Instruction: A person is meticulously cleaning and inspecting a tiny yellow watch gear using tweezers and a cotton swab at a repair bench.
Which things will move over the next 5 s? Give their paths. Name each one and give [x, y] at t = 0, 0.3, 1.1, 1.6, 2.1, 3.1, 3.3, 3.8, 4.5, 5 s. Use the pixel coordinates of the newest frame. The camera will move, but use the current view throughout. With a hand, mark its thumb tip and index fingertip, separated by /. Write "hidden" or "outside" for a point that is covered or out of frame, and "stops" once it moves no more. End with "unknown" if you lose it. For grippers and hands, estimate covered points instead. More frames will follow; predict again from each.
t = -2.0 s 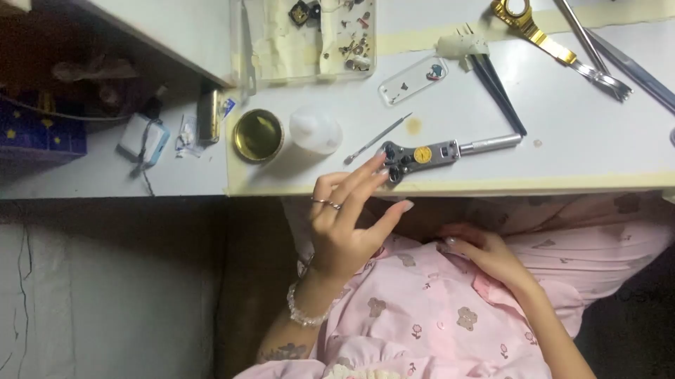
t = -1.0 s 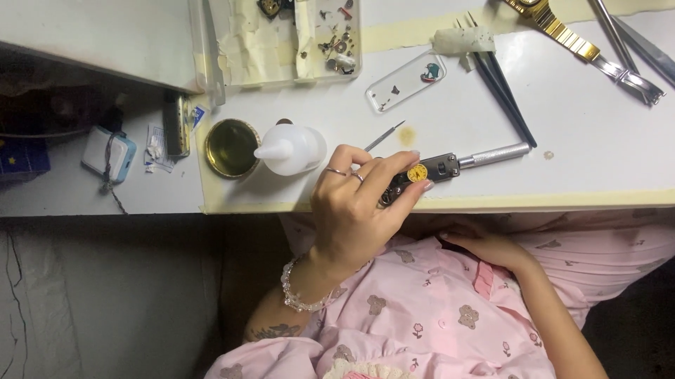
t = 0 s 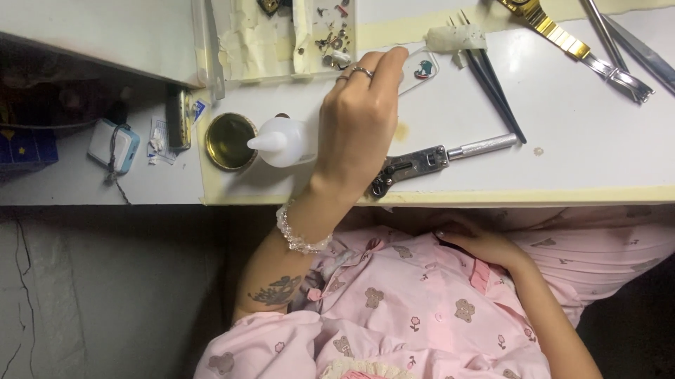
small yellow watch dial with movement: [400, 102] [400, 76] [396, 75] hidden hidden hidden hidden hidden hidden hidden
left hand: [383, 68]/[399, 53] [389, 68]/[392, 53] [385, 72]/[395, 51] [381, 74]/[378, 84] [385, 84]/[385, 90] [381, 78]/[397, 69] [387, 81]/[398, 68] [368, 79]/[384, 86] [388, 64]/[393, 69] [388, 59]/[395, 72]

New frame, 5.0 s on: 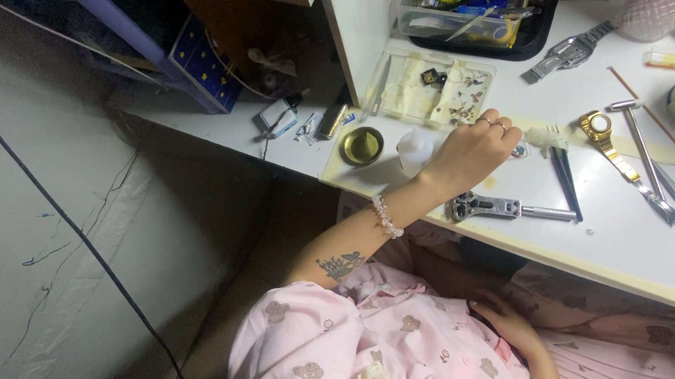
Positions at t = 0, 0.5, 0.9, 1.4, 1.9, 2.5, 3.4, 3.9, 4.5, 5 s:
small yellow watch dial with movement: hidden hidden hidden hidden hidden [522, 165] [508, 234] [501, 273] [494, 316] [485, 325]
left hand: [495, 133]/[499, 141] [492, 140]/[500, 145] [501, 142]/[506, 144] [496, 142]/[503, 145] [509, 144]/[513, 147] [514, 164]/[512, 173] [444, 237]/[450, 242] [495, 272]/[500, 260] [497, 323]/[489, 307] [492, 338]/[478, 319]
right hand: [471, 299]/[471, 294] [472, 302]/[469, 298] [471, 300]/[466, 290] [472, 297]/[465, 287] [472, 294]/[465, 286] [472, 294]/[465, 286] [491, 250]/[468, 240] [529, 252]/[466, 230] [529, 286]/[449, 259] [505, 322]/[461, 322]

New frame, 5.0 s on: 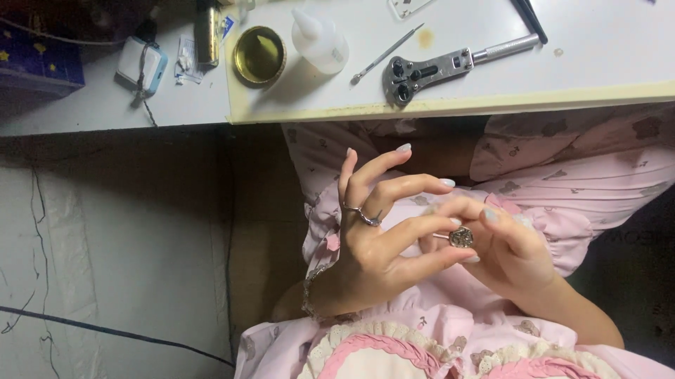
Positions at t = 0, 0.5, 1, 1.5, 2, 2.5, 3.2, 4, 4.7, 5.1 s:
small yellow watch dial with movement: [460, 237] [476, 249] [469, 274] [462, 268] [465, 272] [465, 281] [466, 284] [465, 287] stops
left hand: [470, 249]/[451, 232] [465, 261]/[468, 256] [463, 296]/[476, 269] [456, 288]/[452, 261] [458, 288]/[459, 265] [460, 301]/[457, 280] [462, 302]/[459, 280] [456, 305]/[454, 285] [456, 310]/[454, 291] [460, 314]/[456, 293]
right hand: [484, 215]/[438, 231] [470, 254]/[465, 261] [463, 281]/[472, 284] outside/[498, 354] outside/[484, 350] outside/[492, 363] outside/[484, 360] outside/[486, 372] outside/[505, 377] outside/[506, 378]

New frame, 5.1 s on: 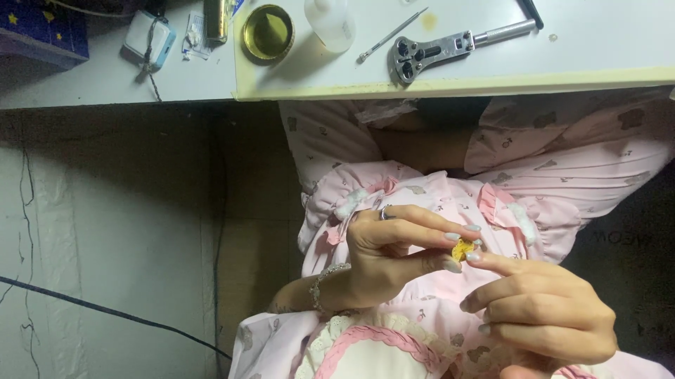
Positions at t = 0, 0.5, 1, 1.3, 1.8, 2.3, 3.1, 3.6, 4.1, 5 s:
small yellow watch dial with movement: [462, 251] [463, 249] [465, 247] [468, 247] [468, 242] [463, 245] [461, 255] [459, 211] [441, 156] [429, 144]
black tweezers: [529, 8] [529, 8] [529, 8] [529, 8] [529, 8] [529, 8] [529, 8] [529, 8] [529, 8] [622, 49]
left hand: [455, 268]/[453, 246] [456, 266]/[451, 245] [457, 263]/[457, 242] [460, 266]/[460, 243] [455, 254]/[458, 212] [455, 256]/[457, 225] [447, 242]/[474, 242] [444, 200]/[461, 193] [430, 156]/[442, 138] [424, 156]/[430, 133]
right hand: [512, 378]/[498, 336] outside/[483, 331] [513, 374]/[501, 332] [484, 366]/[480, 322] [472, 347]/[488, 305] [478, 359]/[487, 318] [604, 271]/[590, 258] [556, 206]/[540, 196] outside [649, 76]/[651, 68]

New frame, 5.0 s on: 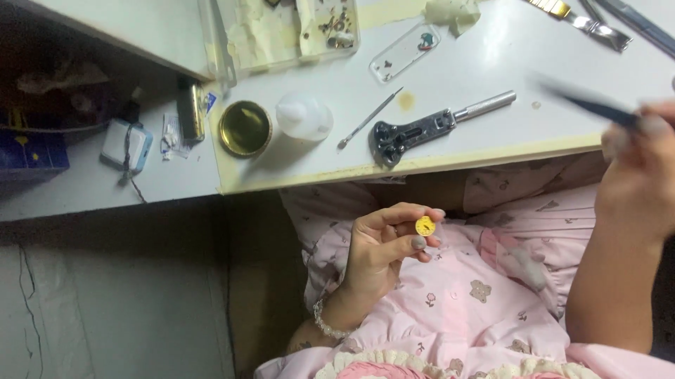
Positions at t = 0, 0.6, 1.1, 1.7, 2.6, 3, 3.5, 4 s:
small yellow watch dial with movement: [425, 226] [434, 292] [436, 321] [441, 333] stops
black tweezers: [617, 114] [559, 331] outside outside outside outside outside outside
left hand: [422, 241]/[425, 213] [421, 296]/[443, 279] [421, 322]/[446, 307] [425, 331]/[450, 316] stops
right hand: [648, 123]/[649, 113] [542, 338]/[540, 309] outside/[506, 371] outside/[502, 377] outside outside outside outside/[505, 376]

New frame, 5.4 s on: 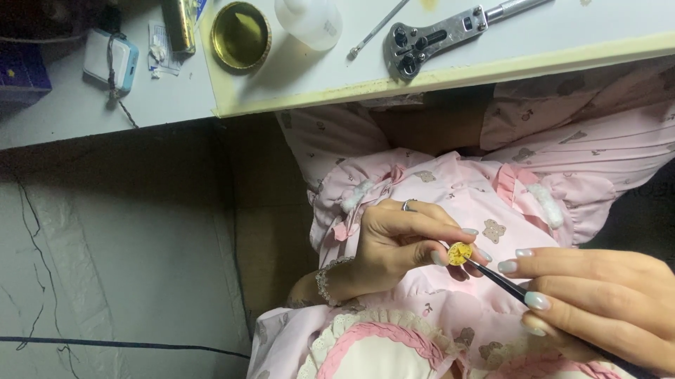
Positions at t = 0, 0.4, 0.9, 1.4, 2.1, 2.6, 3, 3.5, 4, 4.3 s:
right hand: [542, 335]/[536, 307] [539, 323]/[533, 294] [541, 332]/[537, 303] [555, 347]/[540, 312] [548, 346]/[534, 313] [543, 343]/[536, 314] [539, 331]/[535, 307] [545, 322]/[537, 298] [544, 338]/[532, 305] [539, 324]/[539, 300]

